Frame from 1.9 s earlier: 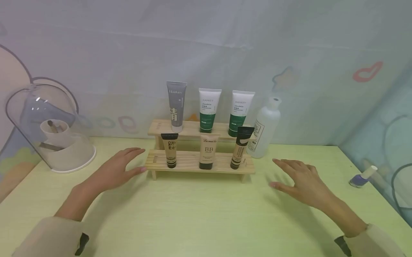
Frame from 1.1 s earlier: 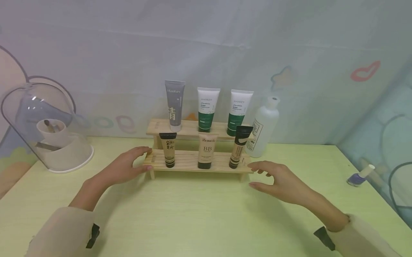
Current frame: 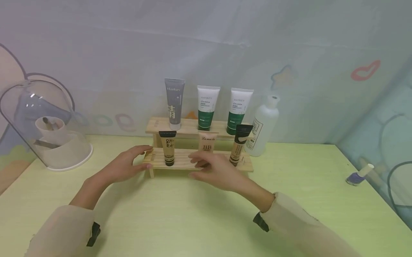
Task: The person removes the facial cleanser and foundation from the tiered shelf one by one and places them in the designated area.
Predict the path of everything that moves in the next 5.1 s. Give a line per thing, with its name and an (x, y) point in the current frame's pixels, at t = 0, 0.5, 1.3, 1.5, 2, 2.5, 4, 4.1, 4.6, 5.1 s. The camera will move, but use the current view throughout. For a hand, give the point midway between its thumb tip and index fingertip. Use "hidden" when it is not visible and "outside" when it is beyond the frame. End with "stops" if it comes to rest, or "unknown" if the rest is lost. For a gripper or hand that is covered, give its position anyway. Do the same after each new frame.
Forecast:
small beige foundation tube with black ends: (169, 148) (169, 148) (169, 148) (169, 148) (169, 150) (171, 156) (236, 178) (243, 177) (273, 168) (279, 159)
right hand: (190, 164) (176, 155) (172, 151) (171, 150) (171, 152) (173, 159) (233, 180) (240, 179) (268, 168) (274, 158)

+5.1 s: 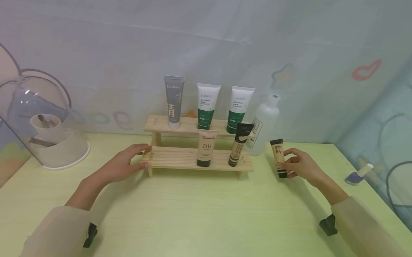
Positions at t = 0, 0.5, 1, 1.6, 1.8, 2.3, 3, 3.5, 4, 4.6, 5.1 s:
right hand: (274, 158) (274, 157) (271, 157) (270, 157) (271, 157) (273, 158) (280, 162) (268, 163) (252, 169) (231, 171) (216, 163)

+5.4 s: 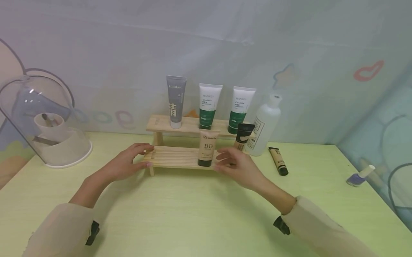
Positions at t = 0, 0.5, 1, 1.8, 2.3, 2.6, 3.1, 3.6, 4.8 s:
wide beige BB cream tube: (207, 148) (207, 148) (207, 148) (209, 152) (214, 157) (219, 163) (238, 172) (275, 165) (297, 163)
right hand: (213, 158) (208, 154) (207, 152) (208, 154) (213, 158) (218, 163) (236, 173) (270, 167) (292, 164)

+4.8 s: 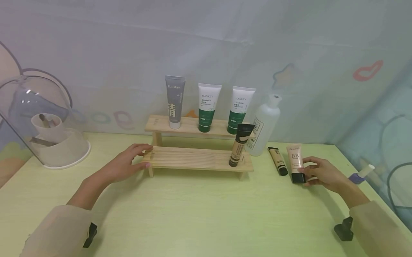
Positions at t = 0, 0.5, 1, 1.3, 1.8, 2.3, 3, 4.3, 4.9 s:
wide beige BB cream tube: (296, 163) (293, 166) (291, 165) (290, 164) stops
right hand: (291, 164) (291, 164) (291, 165) (290, 164) (288, 162) (290, 163) (279, 157) (240, 156) (234, 150)

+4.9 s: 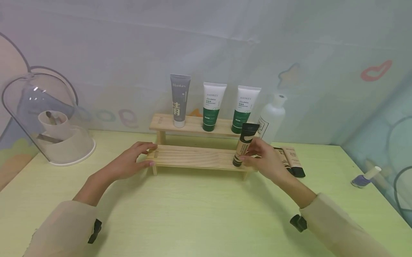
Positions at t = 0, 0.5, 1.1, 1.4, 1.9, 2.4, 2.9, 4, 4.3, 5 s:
tall black and beige foundation tube: (244, 144) (245, 144) (252, 144) (259, 145) (279, 146) (296, 146) (309, 153) (310, 165) (310, 165) (306, 163)
right hand: (238, 150) (239, 150) (246, 149) (253, 150) (272, 150) (290, 151) (303, 154) (303, 164) (302, 164) (300, 161)

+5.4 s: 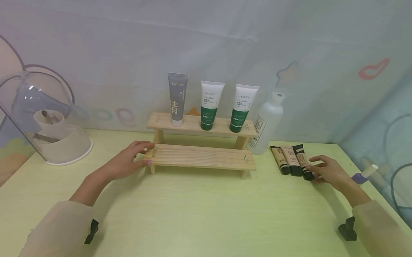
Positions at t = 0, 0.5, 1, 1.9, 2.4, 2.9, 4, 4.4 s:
right hand: (299, 160) (302, 161) (296, 157) (266, 153) (252, 154) (238, 153) (197, 138) (191, 128)

